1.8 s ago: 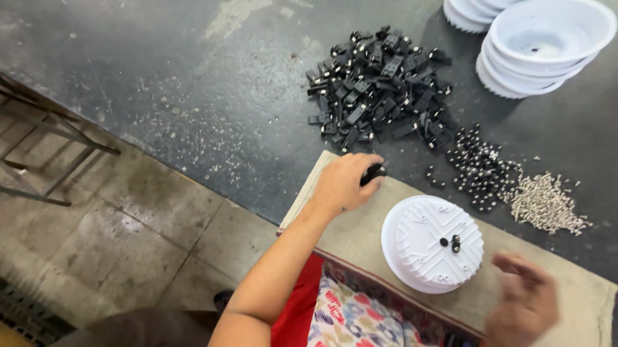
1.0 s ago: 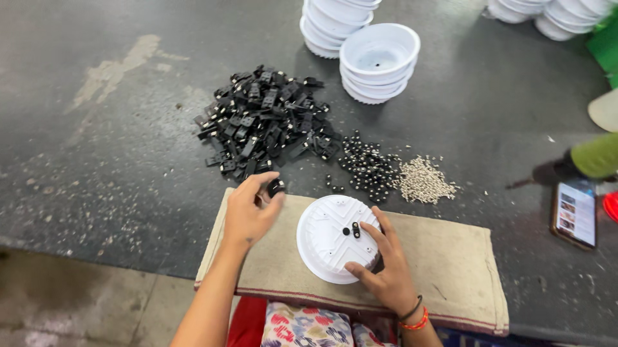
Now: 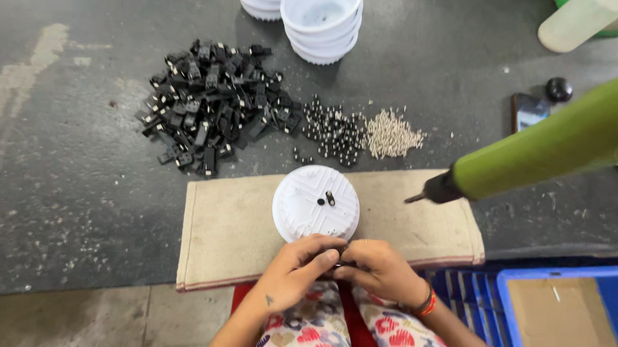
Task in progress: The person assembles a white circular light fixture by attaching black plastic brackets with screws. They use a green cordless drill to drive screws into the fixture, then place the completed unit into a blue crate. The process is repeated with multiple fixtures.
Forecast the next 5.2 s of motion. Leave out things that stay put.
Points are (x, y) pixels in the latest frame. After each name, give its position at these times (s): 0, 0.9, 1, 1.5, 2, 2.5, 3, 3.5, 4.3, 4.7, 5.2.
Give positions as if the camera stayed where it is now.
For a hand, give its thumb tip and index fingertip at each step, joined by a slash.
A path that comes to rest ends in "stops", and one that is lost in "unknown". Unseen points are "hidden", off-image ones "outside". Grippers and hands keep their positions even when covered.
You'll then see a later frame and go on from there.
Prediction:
black plastic spring bracket: (340, 257) (344, 249) (348, 245) (343, 247) (326, 248) (327, 231) (333, 240) (338, 241) (341, 240) (339, 241) (336, 238)
left hand: (331, 258)/(343, 247) (349, 255)/(332, 241) (350, 247)/(339, 227) (349, 252)/(321, 253) (327, 258)/(322, 274) (329, 239)/(331, 258) (335, 249)/(338, 272) (339, 250)/(342, 272) (343, 247)/(344, 270) stops
right hand: (339, 275)/(345, 265) (345, 263)/(354, 258) (344, 258)/(354, 258) (349, 271)/(360, 272) (328, 277)/(339, 267) (429, 160)/(423, 156) (410, 153)/(413, 151) (354, 239)/(353, 230) (353, 234)/(341, 227) (360, 243)/(339, 233) (370, 244)/(344, 229)

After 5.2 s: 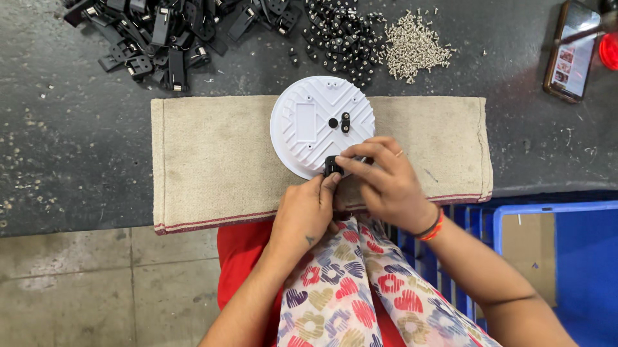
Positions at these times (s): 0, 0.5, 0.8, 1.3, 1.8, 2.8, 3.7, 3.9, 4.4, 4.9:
green electric screwdriver: (575, 22) (575, 22) (575, 22) (575, 22) (575, 22) (575, 22) (477, 135) (478, 136) (485, 136) (486, 122)
right hand: (371, 173)/(346, 157) (418, 87)/(416, 79) (413, 84)/(415, 78) (378, 127)/(376, 118) (348, 162)/(346, 155) (515, 142)/(544, 117) (483, 116)/(507, 96) (466, 117)/(510, 88) (439, 122)/(488, 94) (459, 100)/(504, 76)

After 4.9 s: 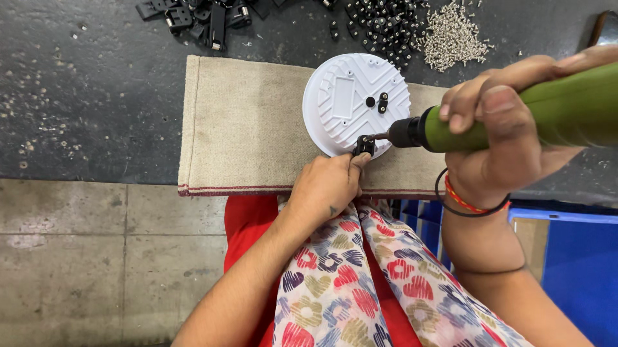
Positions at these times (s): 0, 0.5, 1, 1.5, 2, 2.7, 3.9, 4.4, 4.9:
white round light fixture housing: (356, 106) (356, 106) (356, 106) (350, 131) (366, 139) (357, 122) stops
black plastic spring bracket: (365, 146) (366, 146) (365, 147) (343, 105) (369, 75) stops
black plastic spring bracket: hidden hidden hidden hidden hidden (334, 19) (333, 18) (347, 25) (349, 31)
green electric screwdriver: (531, 114) (521, 122) (530, 112) (608, 86) outside hidden hidden hidden (496, 152)
left hand: (364, 154)/(357, 178) (364, 159)/(357, 180) (362, 159)/(358, 178) (360, 83)/(313, 98) (376, 134)/(355, 83) (340, 32)/(340, 3) (337, 24)/(339, 9) (356, 32)/(358, 10) (350, 45)/(352, 23)
right hand: (508, 89)/(557, 69) (477, 106)/(534, 83) (439, 106)/(506, 79) outside (601, 135)/(594, 85) (408, 110)/(410, 105) unknown

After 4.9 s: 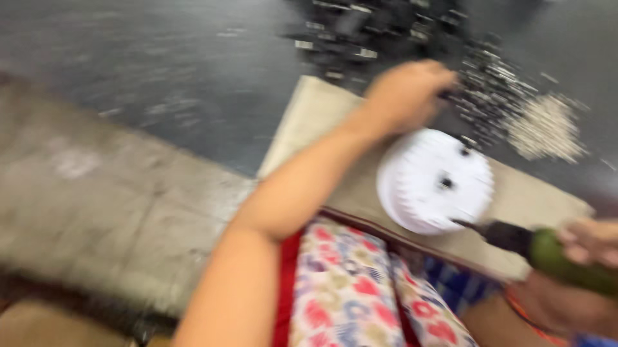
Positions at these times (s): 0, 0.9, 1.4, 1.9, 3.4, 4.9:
black plastic spring bracket: (446, 93) (433, 99) (433, 100) (436, 103) (418, 95) (427, 207)
green electric screwdriver: (565, 258) outside (616, 305) (609, 309) hidden outside
left hand: (443, 106)/(452, 87) (434, 113)/(442, 91) (434, 113)/(443, 90) (436, 117)/(443, 92) (419, 102)/(431, 86) (414, 234)/(422, 204)
right hand: outside (593, 308)/outside (617, 296)/outside (603, 304)/outside (441, 181)/(457, 158) (425, 225)/(422, 212)

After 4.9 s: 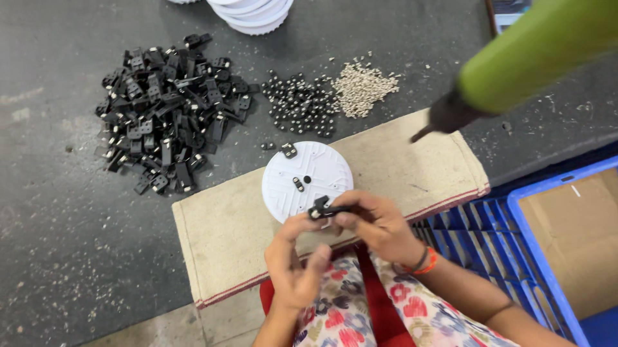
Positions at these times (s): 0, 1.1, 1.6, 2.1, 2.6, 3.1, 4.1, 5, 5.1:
black plastic spring bracket: (326, 209) hidden hidden (300, 258) (325, 265) (324, 220) (332, 212) stops
left hand: (325, 240)/(310, 215) (298, 269)/(303, 250) unknown
right hand: (344, 220)/(336, 212) (323, 275)/(317, 258) (323, 267)/(315, 251) (318, 272)/(321, 250) (331, 286)/(334, 261) (339, 232)/(344, 225) (347, 260)/(370, 252) (378, 117)/(382, 110) (382, 114)/(381, 110)

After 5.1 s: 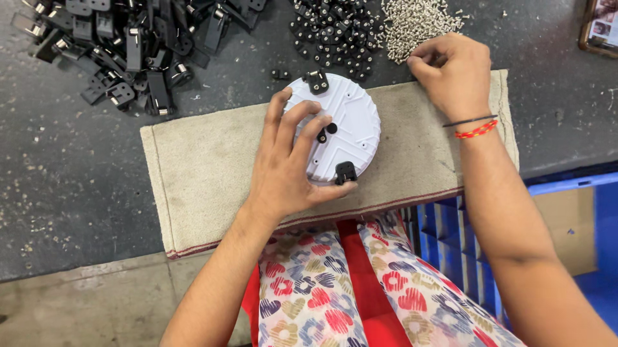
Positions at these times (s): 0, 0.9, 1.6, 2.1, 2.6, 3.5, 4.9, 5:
right hand: (417, 60)/(418, 54) (376, 164)/(372, 154) (364, 159)/(366, 148) (458, 56)/(462, 50) (440, 47)/(445, 46) (379, 134)/(382, 120) unknown

